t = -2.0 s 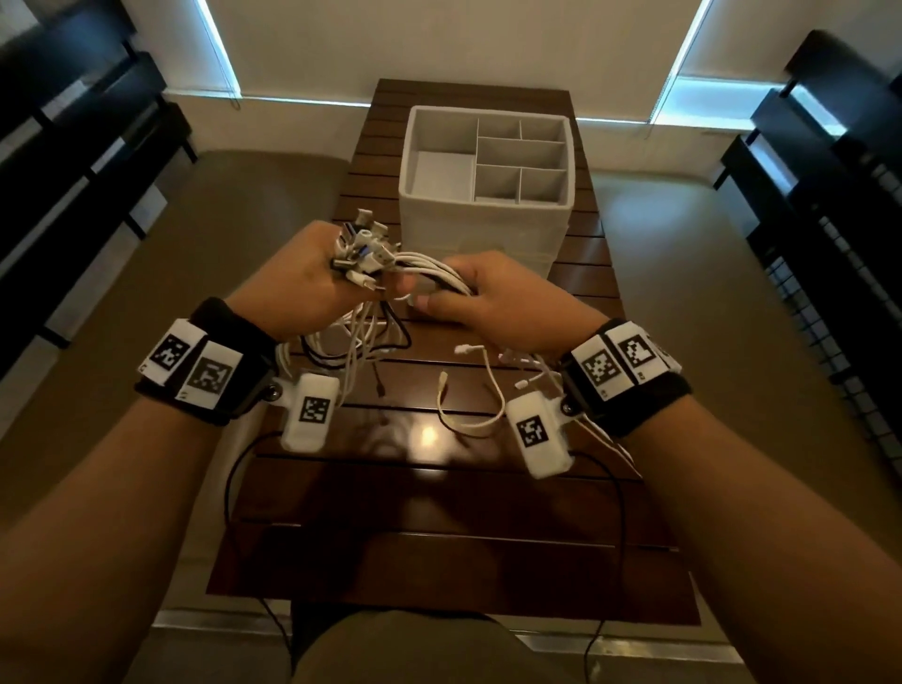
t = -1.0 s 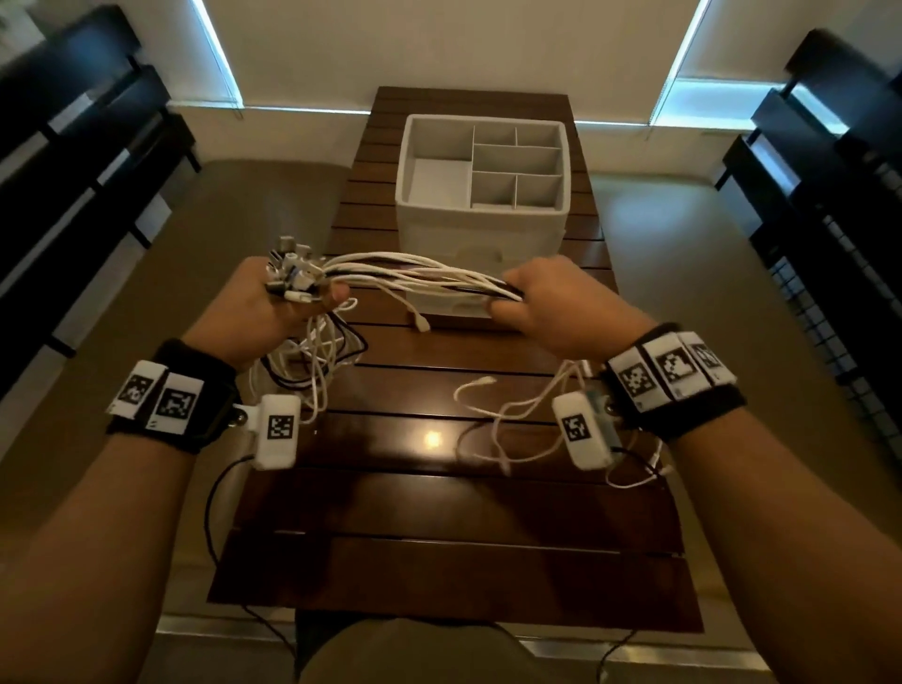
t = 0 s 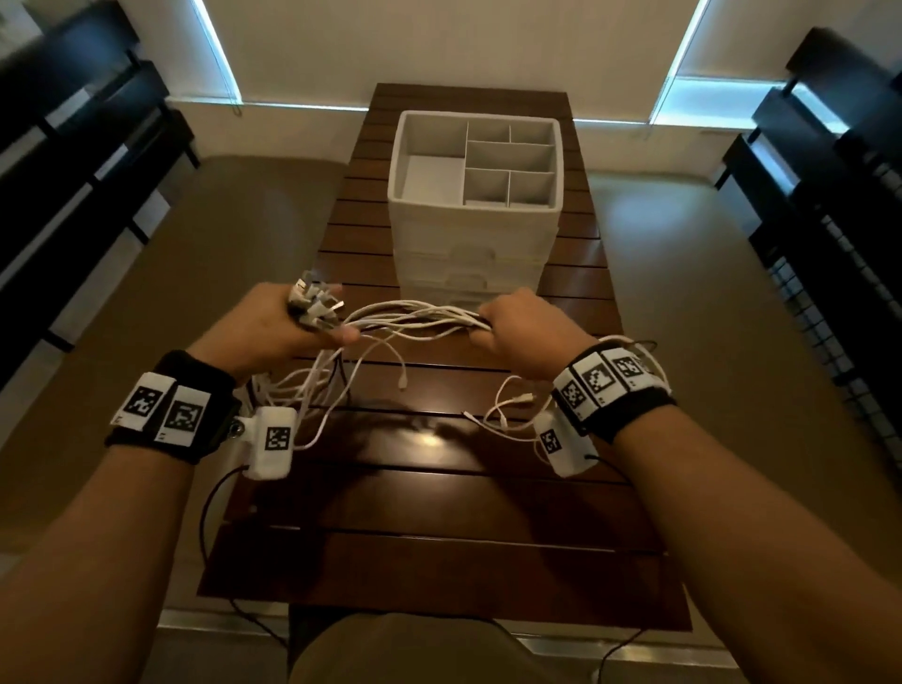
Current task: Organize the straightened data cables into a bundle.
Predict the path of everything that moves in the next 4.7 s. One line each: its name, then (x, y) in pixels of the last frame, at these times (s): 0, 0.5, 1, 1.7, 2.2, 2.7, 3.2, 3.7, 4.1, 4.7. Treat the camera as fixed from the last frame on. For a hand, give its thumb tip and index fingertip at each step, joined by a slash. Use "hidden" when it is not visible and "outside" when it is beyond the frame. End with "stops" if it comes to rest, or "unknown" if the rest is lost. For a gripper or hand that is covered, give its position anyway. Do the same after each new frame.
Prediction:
bunch of white and black data cables: (402, 317) (406, 319) (357, 253) (377, 287) (407, 312) (388, 283) (391, 296) (400, 316) (376, 327) (424, 346)
left hand: (356, 334)/(349, 306) (431, 342)/(417, 332) (323, 256)/(301, 280) (326, 283)/(297, 311) (430, 325)/(396, 333) (335, 280)/(321, 290) (338, 291)/(311, 313) (413, 331)/(406, 331) (159, 174)/(168, 231) (442, 248)/(411, 286)
right hand: (465, 332)/(478, 341) (410, 334)/(436, 331) (430, 287)/(450, 298) (503, 368)/(526, 339) (411, 327)/(435, 329) (542, 343)/(555, 355) (501, 380)/(533, 345) (417, 331)/(432, 328) (551, 342)/(563, 346) (383, 368)/(390, 309)

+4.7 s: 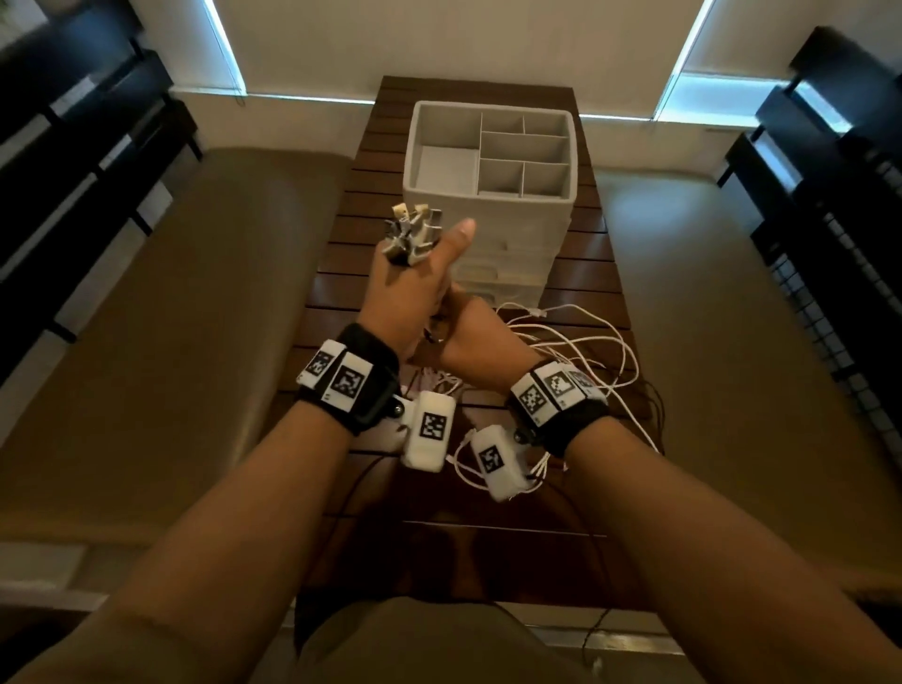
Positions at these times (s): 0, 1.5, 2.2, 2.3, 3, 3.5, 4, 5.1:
bunch of white and black data cables: (444, 331) (471, 309) (456, 274) (454, 274) (419, 267) (415, 267) (431, 301) (452, 309)
left hand: (465, 233)/(436, 270) (473, 313)/(444, 332) (444, 232)/(462, 285) (449, 223)/(484, 267) (447, 241)/(449, 263) (435, 230)/(445, 259) (451, 242)/(457, 274) (467, 299)/(460, 309)
right hand: (403, 353)/(409, 296) (456, 323)/(479, 337) (473, 237)/(452, 282) (467, 237)/(444, 270) (425, 279)/(420, 262) (439, 290)/(431, 296) (474, 222)/(469, 244) (436, 143)/(426, 208)

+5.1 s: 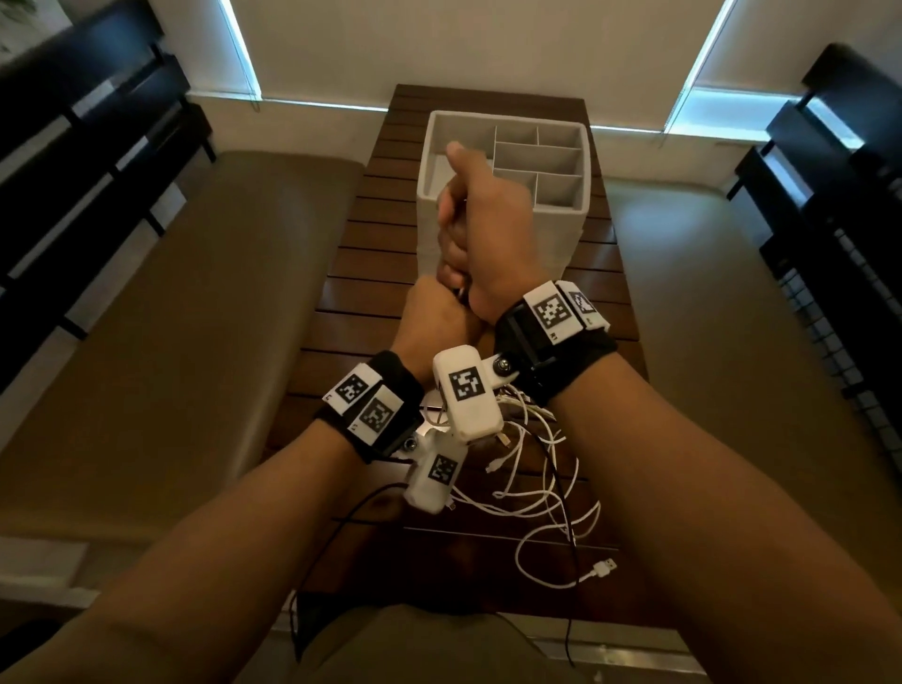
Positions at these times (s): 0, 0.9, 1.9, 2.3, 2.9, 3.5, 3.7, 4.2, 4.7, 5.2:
bunch of white and black data cables: (465, 317) (421, 293) (417, 289) (398, 282) (444, 303) (456, 313) (443, 310) (428, 258) (444, 266) (452, 290)
left hand: (479, 308)/(472, 318) (450, 254)/(433, 262) (410, 167)/(380, 226) (414, 159)/(370, 202) (486, 250)/(461, 295) (494, 316)/(488, 317) (491, 317)/(481, 314) (467, 245)/(444, 261) (481, 259)/(477, 229) (490, 273)/(481, 304)
right hand: (455, 154)/(443, 217) (429, 281)/(420, 313) (420, 334)/(425, 303) (446, 349)/(461, 361) (463, 330)/(461, 321) (477, 317)/(498, 318) (459, 336)/(486, 323) (503, 272)/(500, 295) (507, 242)/(488, 261) (504, 282)/(495, 291)

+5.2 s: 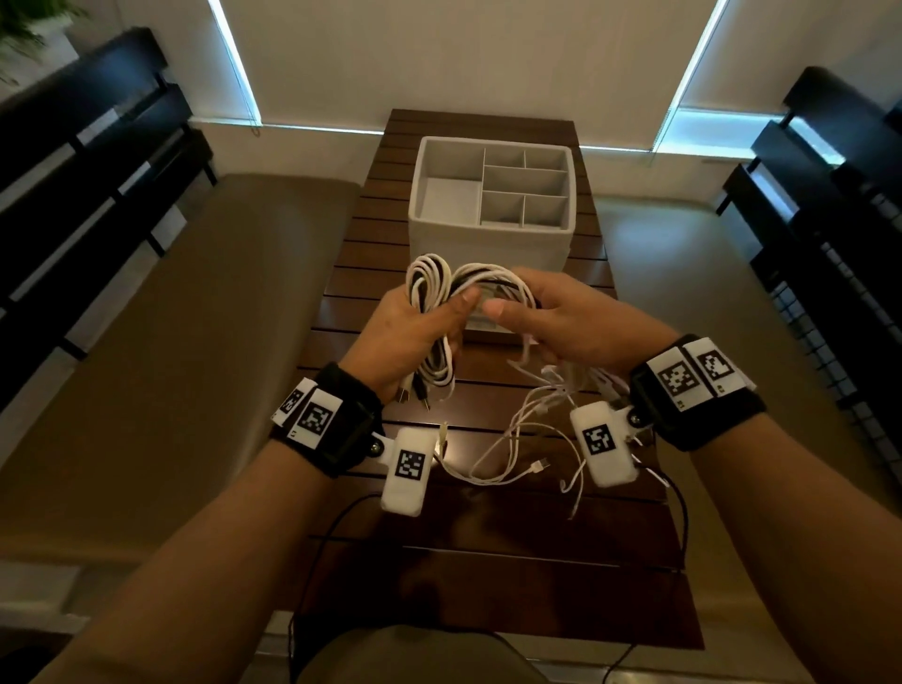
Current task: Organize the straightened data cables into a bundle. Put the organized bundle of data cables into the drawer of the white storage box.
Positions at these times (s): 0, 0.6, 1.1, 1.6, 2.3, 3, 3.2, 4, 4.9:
bunch of white and black data cables: (440, 310) (471, 319) (512, 292) (507, 324) (515, 330) (529, 336) (545, 341) (579, 344) (474, 275)
left hand: (477, 293)/(469, 323) (514, 319)/(511, 303) (538, 286)/(552, 273) (546, 330)/(549, 296) (556, 327)/(557, 296) (563, 336)/(565, 302) (569, 331)/(580, 309) (620, 344)/(603, 350) (525, 259)/(518, 269)
right hand: (490, 302)/(482, 310) (503, 251)/(475, 291) (533, 173)/(523, 202) (510, 189)/(473, 255) (479, 184)/(480, 283) (506, 196)/(520, 276) (519, 196)/(533, 270) (606, 431)/(621, 452) (501, 269)/(485, 265)

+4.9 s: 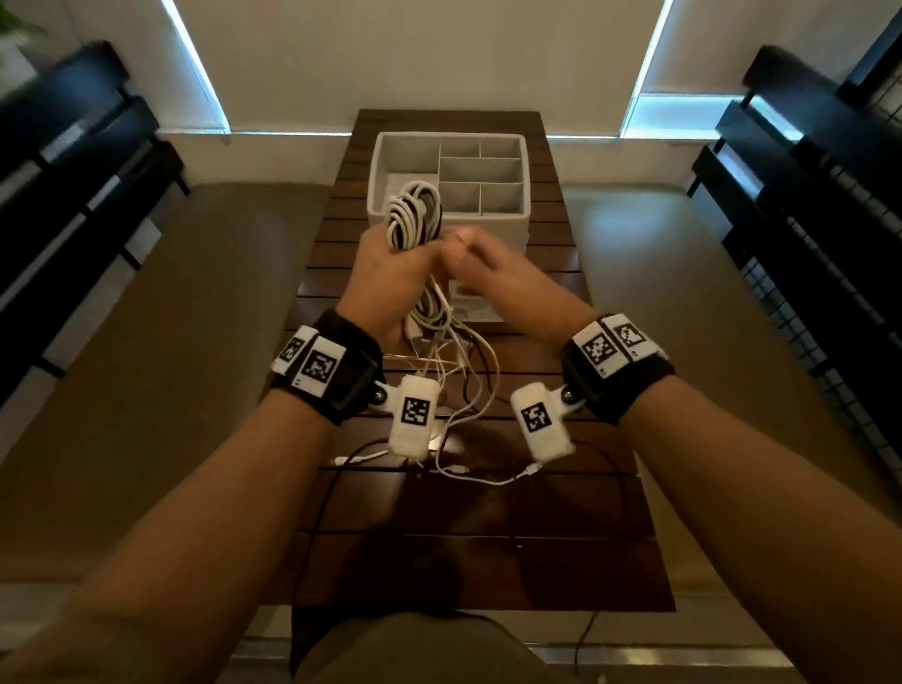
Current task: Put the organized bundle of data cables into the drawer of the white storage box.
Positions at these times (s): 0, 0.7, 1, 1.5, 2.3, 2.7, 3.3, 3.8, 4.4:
bunch of white and black data cables: (420, 261) (367, 243) (333, 243) (350, 257) (335, 249) (340, 248) (400, 289) (404, 294) (379, 279)
left hand: (466, 242)/(461, 252) (414, 199)/(379, 221) (367, 179)/(332, 214) (389, 206)/(359, 233) (371, 191)/(346, 218) (390, 215)/(363, 229) (424, 250)/(438, 257) (434, 287)/(440, 276) (417, 251)/(413, 265)
right hand: (443, 253)/(433, 251) (405, 359)/(405, 349) (432, 335)/(417, 345) (395, 350)/(394, 320) (407, 333)/(407, 346) (413, 350)/(435, 353) (435, 300)/(434, 290) (425, 328)/(432, 305) (431, 250)/(431, 271)

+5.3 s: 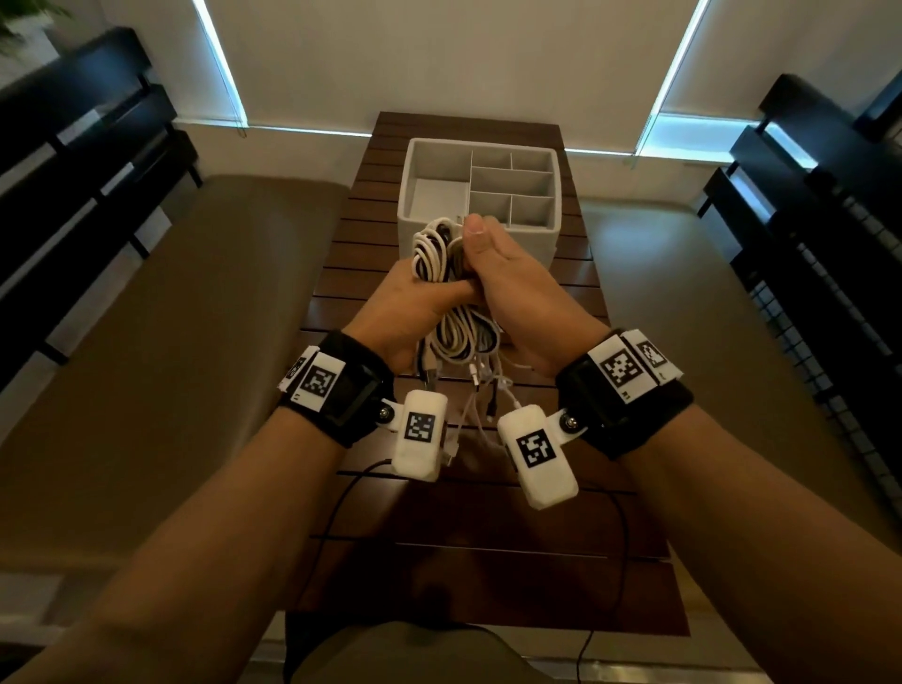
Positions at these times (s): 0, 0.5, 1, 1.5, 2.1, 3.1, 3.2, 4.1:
bunch of white and black data cables: (451, 296) (452, 294) (461, 300) (472, 309) (481, 315) (459, 283) (463, 282) (473, 269)
left hand: (481, 291)/(491, 278) (481, 285)/(487, 263) (497, 306)/(490, 299) (500, 307)/(507, 281) (531, 318)/(516, 281) (504, 259)/(495, 261) (506, 258)/(500, 253) (525, 251)/(505, 256)
right hand: (475, 221)/(444, 238) (467, 215)/(433, 228) (507, 146)/(488, 197) (451, 161)/(472, 236) (439, 161)/(455, 252) (441, 343)/(417, 305) (444, 342)/(429, 317) (443, 355)/(427, 323)

